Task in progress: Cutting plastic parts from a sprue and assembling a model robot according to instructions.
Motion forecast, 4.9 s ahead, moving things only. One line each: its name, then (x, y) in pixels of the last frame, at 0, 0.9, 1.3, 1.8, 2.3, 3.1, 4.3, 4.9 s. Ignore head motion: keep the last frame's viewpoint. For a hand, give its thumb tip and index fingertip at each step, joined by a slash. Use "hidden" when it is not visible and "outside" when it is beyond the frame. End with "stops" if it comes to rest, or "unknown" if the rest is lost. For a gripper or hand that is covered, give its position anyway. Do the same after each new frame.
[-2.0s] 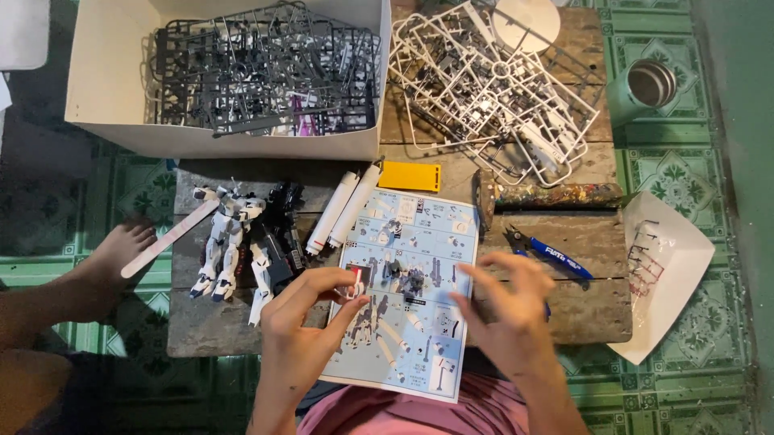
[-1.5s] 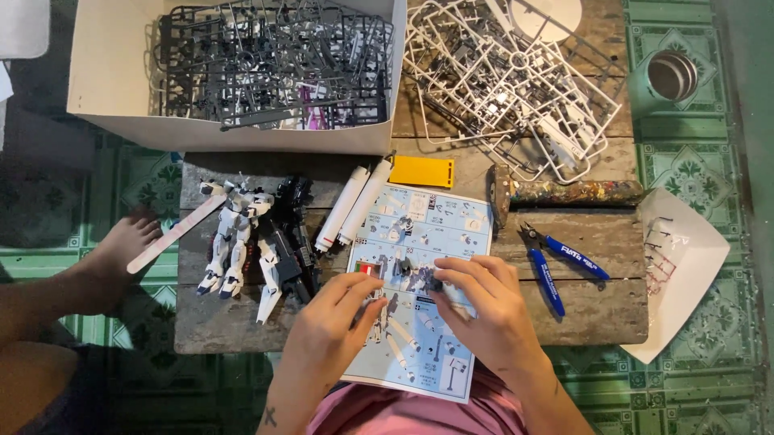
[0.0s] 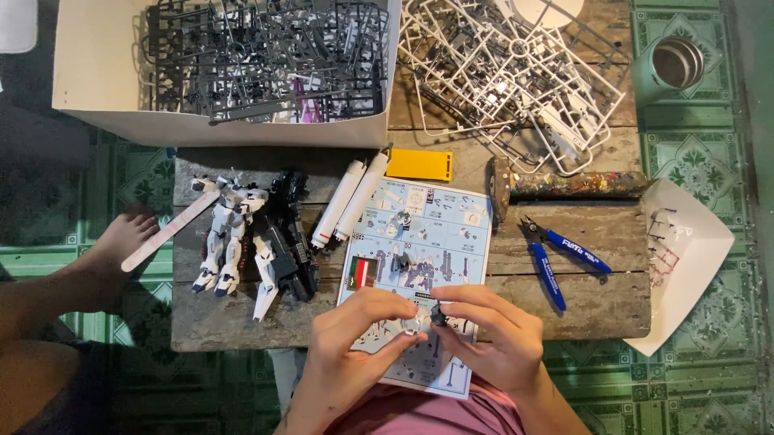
small white armor shell: (415, 321) (420, 330) (425, 335) (414, 331) (423, 333) (427, 329) (428, 322) (423, 336)
small dark gray model part: (438, 314) (437, 323) (438, 329) (444, 334) (434, 338) (431, 339) (428, 327) (422, 338)
left hand: (424, 336)/(416, 314) (434, 346)/(422, 320) (438, 352)/(430, 317) (422, 351)/(413, 311) (435, 355)/(420, 326) (437, 354)/(432, 319) (427, 342)/(434, 305) (425, 345)/(431, 322)
right hand: (435, 324)/(445, 310) (436, 335)/(450, 322) (438, 341)/(447, 326) (443, 348)/(458, 333) (435, 350)/(446, 337) (445, 339)/(441, 333) (443, 334)/(445, 322) (441, 341)/(439, 337)

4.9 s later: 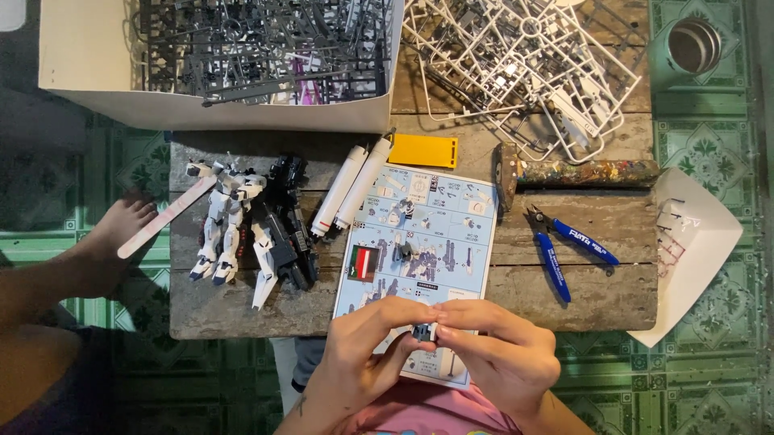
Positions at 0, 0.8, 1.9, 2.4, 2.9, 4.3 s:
blue-handled nippers: (559, 243) (559, 243) (559, 243) (559, 243) (559, 246) (539, 340)
small white armor shell: (424, 330) (426, 343) (391, 261) stops
small dark gray model part: (423, 331) (430, 348) (481, 292) (464, 314) (462, 323) (483, 329)
left hand: (426, 339)/(433, 314) (436, 368)/(433, 330) (392, 278)/(390, 253) (473, 327)/(474, 297) (459, 330)/(459, 311) (487, 345)/(483, 317)
right hand: (443, 334)/(440, 330) (444, 355)/(445, 333) (488, 302)/(496, 295) (477, 323)/(480, 318) (531, 275)/(555, 241) (531, 349)/(522, 314)

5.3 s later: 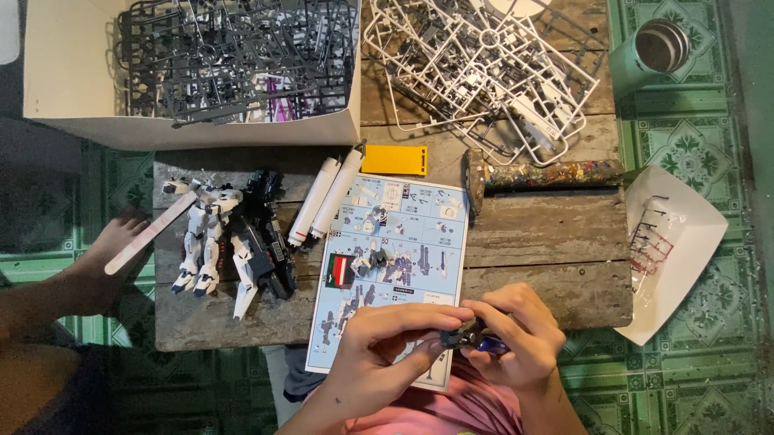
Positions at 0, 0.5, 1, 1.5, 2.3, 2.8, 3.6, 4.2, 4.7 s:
blue-handled nippers: (484, 340) (486, 345) (599, 301) (500, 331) (480, 335) (584, 314) (521, 286) (503, 284) (477, 324)
small dark gray model part: (452, 338) (456, 344) (438, 331) (437, 324) (446, 331) (428, 314) (412, 290) (400, 286) (400, 286)
small dark gray model part: (377, 257) (377, 257) (377, 257) (377, 257) (377, 257) (377, 257) (377, 257) (380, 261) (427, 309)
left hand: (443, 341)/(459, 325) (453, 349)/(465, 331) (431, 342)/(452, 316) (438, 334)/(439, 313) (445, 341)/(442, 326) (430, 324)/(429, 304) (417, 302)/(420, 278) (382, 276)/(379, 251) (429, 319)/(428, 300)
right hand: (469, 350)/(467, 305) (475, 357)/(471, 311) (594, 313)/(578, 279) (483, 344)/(482, 291) (467, 347)/(461, 303) (601, 318)/(551, 317) (500, 283)/(510, 254) (483, 283)/(496, 252) (465, 327)/(463, 283)

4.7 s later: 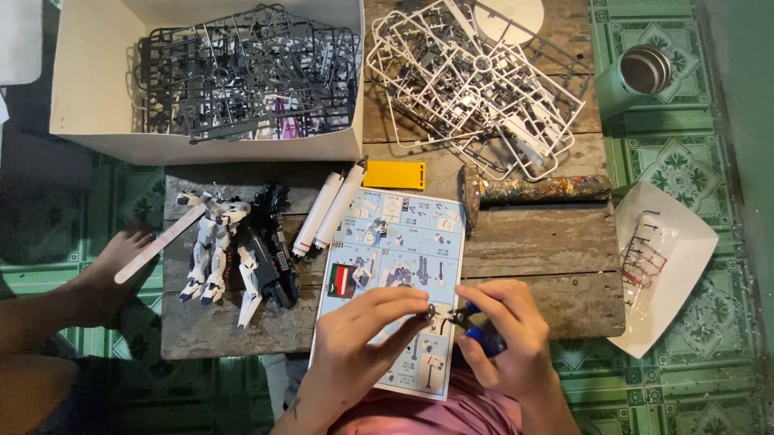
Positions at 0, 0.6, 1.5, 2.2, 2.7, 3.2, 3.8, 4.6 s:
blue-handled nippers: (474, 329) (472, 342) (477, 345) (471, 346) (504, 340) (488, 367) (486, 342) (473, 342)
small dark gray model part: (427, 312) (440, 337) (435, 344) (440, 347) (432, 336) (436, 358) (432, 334) (431, 332)
left hand: (429, 323)/(428, 305) (444, 348)/(436, 330) (450, 370)/(440, 333) (456, 372)/(448, 333) (453, 364)/(442, 322) (448, 383)/(435, 348) (440, 351)/(440, 323) (438, 346)/(438, 319)
right hand: (463, 333)/(462, 291) (456, 343)/(452, 310) (455, 353)/(456, 308) (453, 370)/(456, 314) (488, 343)/(483, 316) (446, 367)/(461, 350) (466, 341)/(467, 305) (452, 333)/(453, 310)

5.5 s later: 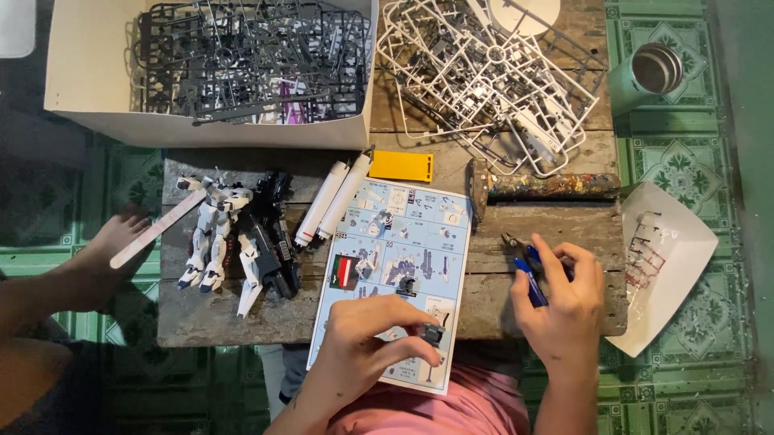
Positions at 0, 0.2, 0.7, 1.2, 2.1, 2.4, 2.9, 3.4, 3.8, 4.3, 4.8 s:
small white armor shell: (364, 266) (364, 266) (364, 266) (384, 276) (421, 323) (426, 323) (429, 321) (430, 313) (437, 324) (435, 323) (447, 339)
small dark gray model part: (432, 334) (433, 333) (445, 324) (449, 304) (438, 334) (433, 328) (435, 330) (430, 316) (434, 327) (438, 327) (448, 340)
left hand: (441, 351)/(435, 333) (440, 348)/(436, 333) (424, 349)/(424, 318) (379, 296)/(380, 265) (416, 329)/(432, 308) (418, 336)/(439, 312) (423, 330)/(445, 305) (432, 325)/(438, 297) (417, 332)/(443, 309) (429, 336)/(440, 308) (444, 348)/(442, 331)
right hand: (526, 272)/(537, 239) (502, 271)/(526, 235) (445, 337)/(450, 323) (447, 316)/(457, 293) (443, 345)/(449, 335) (438, 342)/(438, 331) (432, 339)/(439, 325) (436, 331)/(448, 320) (441, 337)/(449, 324) (437, 335)/(443, 312) (448, 350)/(460, 341)

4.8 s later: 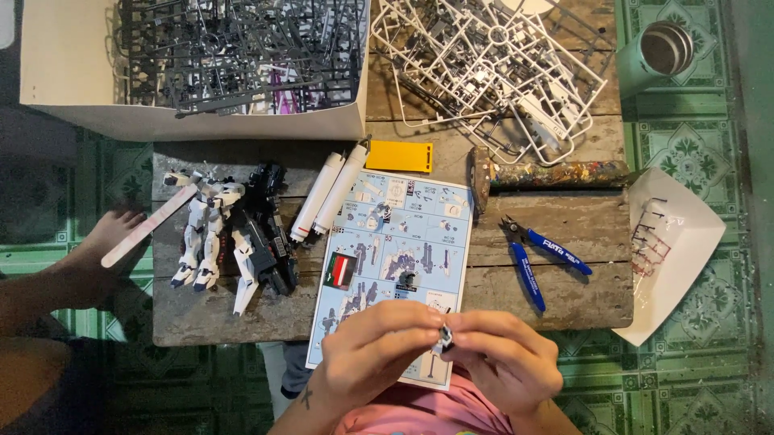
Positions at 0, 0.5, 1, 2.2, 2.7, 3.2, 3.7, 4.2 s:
small white armor shell: (443, 340) (446, 360) (442, 340) (430, 319) (422, 311) (420, 319) (421, 334) (423, 338)
small dark gray model part: (445, 337) (448, 357) (448, 340) (437, 321) (455, 311) (451, 327) (459, 337) (464, 345)
left hand: (440, 347)/(438, 329) (430, 369)/(437, 346) (427, 339)/(440, 322) (419, 326)/(429, 299) (424, 327)/(427, 290) (418, 330)/(427, 303) (419, 341)/(431, 314) (422, 346)/(434, 316)
right hand: (445, 346)/(458, 337) (448, 374)/(458, 358) (451, 334)/(454, 330) (443, 327)/(441, 309) (455, 321)/(464, 294) (450, 333)/(464, 318) (453, 351)/(467, 324) (459, 352)/(477, 336)

